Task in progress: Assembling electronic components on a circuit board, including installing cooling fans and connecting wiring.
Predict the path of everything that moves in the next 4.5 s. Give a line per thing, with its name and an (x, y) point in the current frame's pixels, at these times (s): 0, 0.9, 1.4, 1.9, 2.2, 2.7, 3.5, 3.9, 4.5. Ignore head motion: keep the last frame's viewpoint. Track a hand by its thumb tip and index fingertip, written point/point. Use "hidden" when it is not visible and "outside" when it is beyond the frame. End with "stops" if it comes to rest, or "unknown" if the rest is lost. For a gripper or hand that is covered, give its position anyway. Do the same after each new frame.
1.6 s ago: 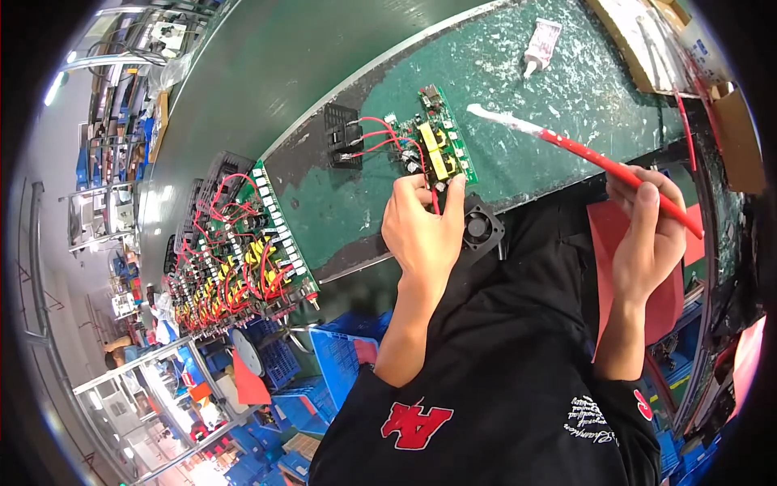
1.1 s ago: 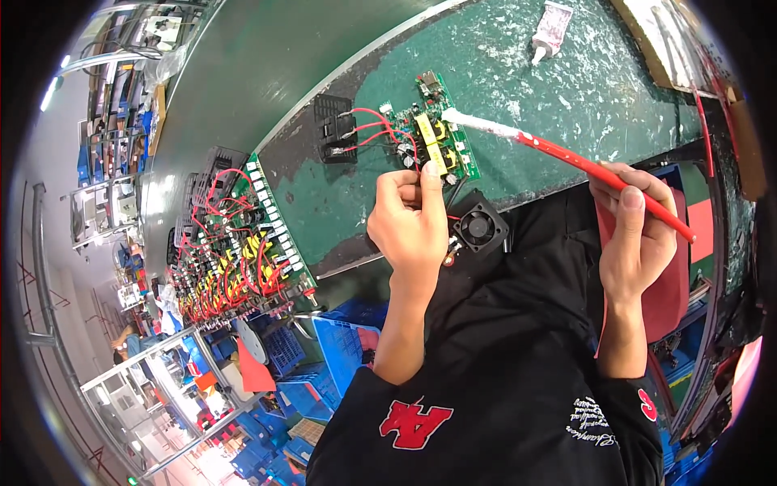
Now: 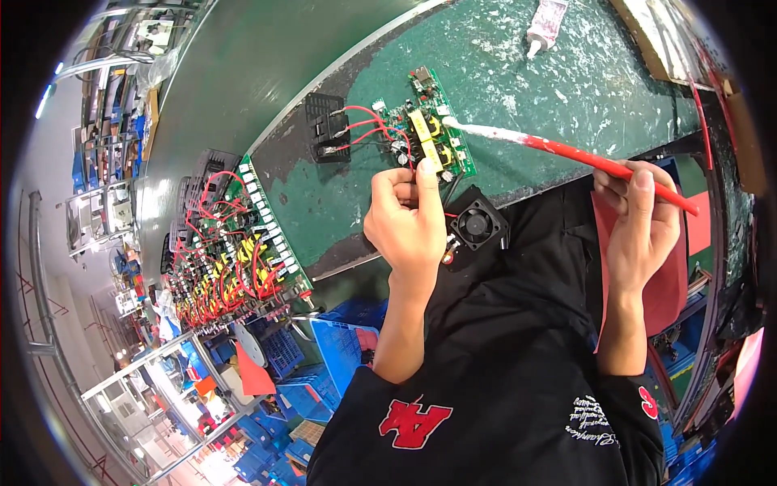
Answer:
red-handled brush with white paste: (571, 152) (573, 169) (579, 170) (578, 171) (581, 182) (581, 180) (629, 161) (699, 89) (693, 107)
left hand: (428, 165)/(418, 179) (429, 163)/(416, 178) (430, 163)/(417, 177) (429, 163)/(416, 178) (429, 162)/(416, 177) (429, 162)/(416, 177) (437, 169)/(415, 177) (498, 223)/(432, 196) (468, 256)/(428, 232)
right hand: (652, 173)/(632, 160) (654, 190)/(637, 180) (660, 191)/(640, 181) (658, 185)/(637, 178) (661, 196)/(641, 189) (660, 199)/(642, 190) (700, 222)/(696, 200) (714, 88)/(707, 63) (479, 257)/(485, 202)

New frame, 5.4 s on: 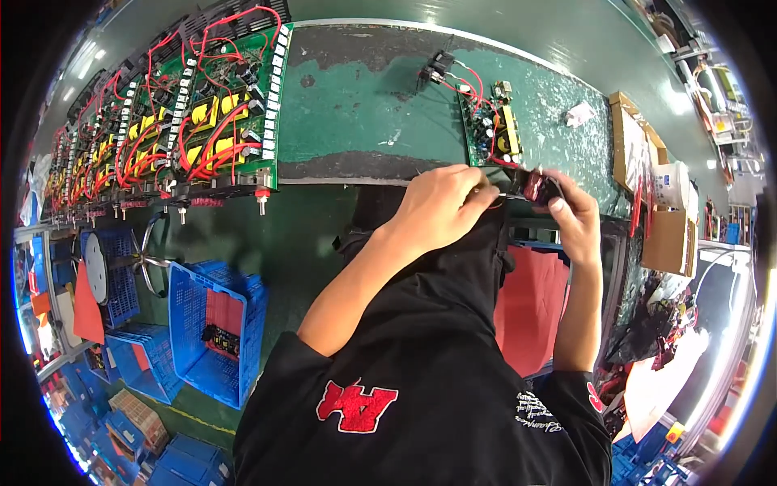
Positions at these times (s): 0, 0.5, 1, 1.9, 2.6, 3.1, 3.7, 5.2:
green circuit board with wired fan and socket panels: (492, 130) (494, 135) (494, 138) (496, 151) (508, 150) (506, 150) (503, 150) (489, 120)
left hand: (488, 191)/(481, 186) (466, 201)/(470, 194) (493, 196)/(480, 184) (512, 240)/(505, 215) (484, 171)/(494, 164) (471, 186)/(485, 174) (449, 116)/(431, 104) (446, 183)/(414, 105)
right hand: (553, 196)/(543, 169) (526, 231)/(526, 196) (516, 195)/(518, 199) (567, 184)/(559, 172) (553, 181)/(543, 173) (547, 179)/(537, 172) (542, 186)/(536, 177) (577, 141)/(558, 140)

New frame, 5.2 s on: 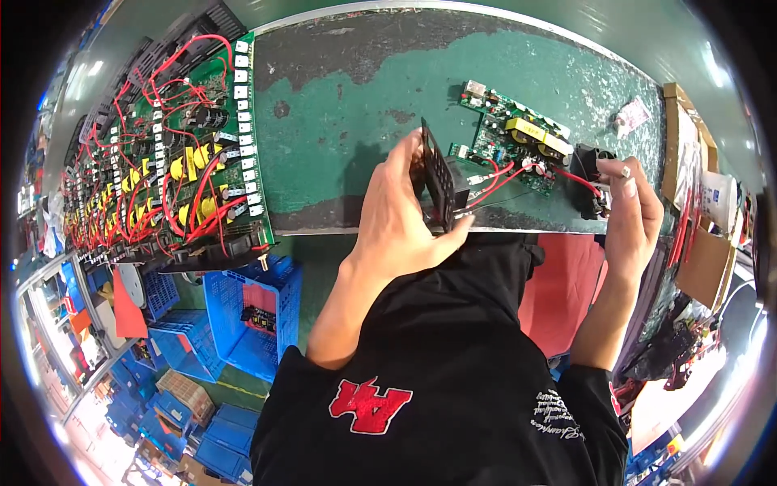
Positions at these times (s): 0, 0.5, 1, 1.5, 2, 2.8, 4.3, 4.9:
green circuit board with wired fan and socket panels: (516, 140) (529, 147) (532, 143) (521, 140) (514, 133) (512, 140) (521, 144) (507, 136)
left hand: (463, 211)/(415, 130) (472, 177)/(422, 94) (460, 156)/(437, 78) (525, 187)/(545, 175) (543, 184)/(547, 169) (556, 212)/(558, 190) (393, 158)/(386, 139) (403, 152)/(376, 135)
right hand: (626, 177)/(603, 165) (614, 176)/(602, 174) (606, 185)/(604, 181) (601, 183)/(597, 175) (599, 184)/(598, 176) (601, 181)/(598, 172) (608, 171)/(598, 167) (618, 177)/(608, 175)

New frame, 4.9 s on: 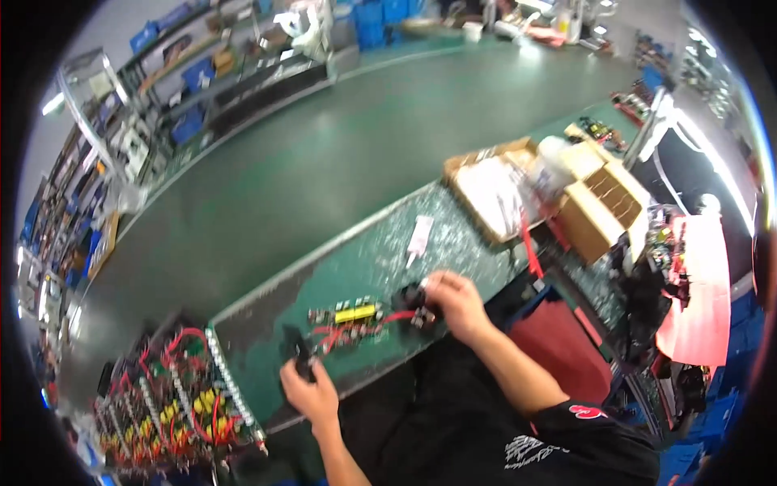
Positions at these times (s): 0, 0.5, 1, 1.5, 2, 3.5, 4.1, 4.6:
green circuit board with wired fan and socket panels: (351, 322) (348, 324) (354, 324) (364, 331) (356, 331) hidden hidden hidden
left hand: (315, 361)/(296, 359) (317, 360)/(301, 359) (324, 362)/(315, 366) (337, 356)/(322, 355) (315, 353)/(318, 365) unknown
right hand: (430, 284)/(426, 288) (433, 292)/(431, 294) (439, 309)/(439, 307) (444, 297)/(443, 302) (414, 292)/(411, 301) unknown

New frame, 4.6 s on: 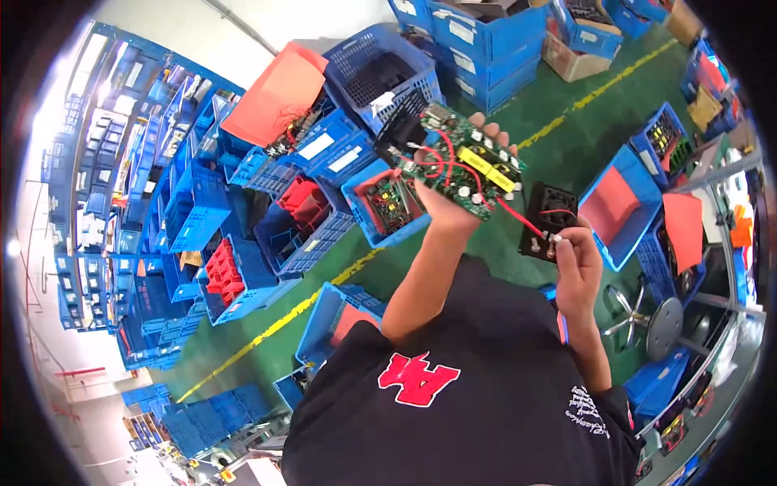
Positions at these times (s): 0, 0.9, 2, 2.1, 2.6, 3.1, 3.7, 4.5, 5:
green circuit board with wired fan and socket panels: (467, 164) (619, 33) hidden hidden hidden hidden hidden hidden hidden
left hand: (416, 144)/(475, 114) (608, 25)/(626, 34) unknown
right hand: (561, 241)/(557, 237) (662, 75)/(660, 73) unknown

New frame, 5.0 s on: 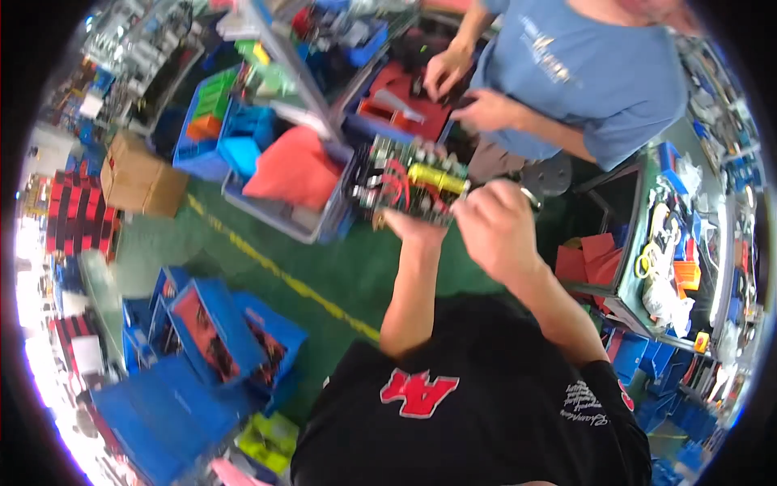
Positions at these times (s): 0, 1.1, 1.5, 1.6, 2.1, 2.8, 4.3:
green circuit board with wired fan and socket panels: (416, 182) (508, 288) (502, 270) (503, 258) (507, 235) (537, 214) (523, 213)
left hand: (378, 173)/(416, 144) (476, 260)/(521, 242) (472, 243)/(515, 223) (473, 234)/(515, 213) (483, 208)/(521, 193) (517, 182)/(549, 184) (495, 186)/(530, 179)
right hand: (463, 214)/(463, 206) (542, 317)/(545, 318) (542, 304)/(547, 299) (546, 294)/(548, 288) (555, 275)/(556, 270) (577, 258)/(578, 256) (583, 241)/(584, 237)

